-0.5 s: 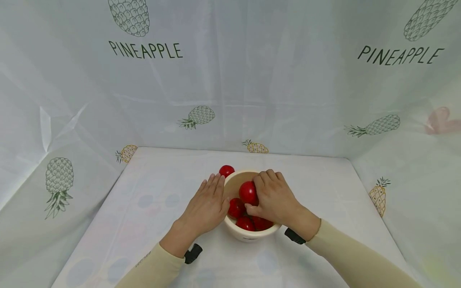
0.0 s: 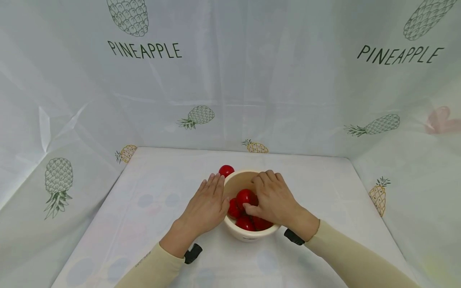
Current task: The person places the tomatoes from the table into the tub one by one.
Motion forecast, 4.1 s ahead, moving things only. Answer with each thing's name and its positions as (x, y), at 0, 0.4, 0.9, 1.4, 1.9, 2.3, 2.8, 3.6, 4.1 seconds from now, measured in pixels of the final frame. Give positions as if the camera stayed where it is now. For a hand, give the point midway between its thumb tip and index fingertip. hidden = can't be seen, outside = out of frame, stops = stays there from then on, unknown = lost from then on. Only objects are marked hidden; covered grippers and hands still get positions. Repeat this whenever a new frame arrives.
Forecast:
red tomato: (226, 172) (226, 172) (226, 172) (226, 172) (226, 172) (227, 173) (224, 172) (203, 170) (206, 173)
left hand: (226, 190) (225, 189) (226, 189) (218, 179) (220, 169) (228, 172) (224, 172) (200, 173) (203, 176)
right hand: (251, 195) (270, 181) (281, 185) (277, 192) stops

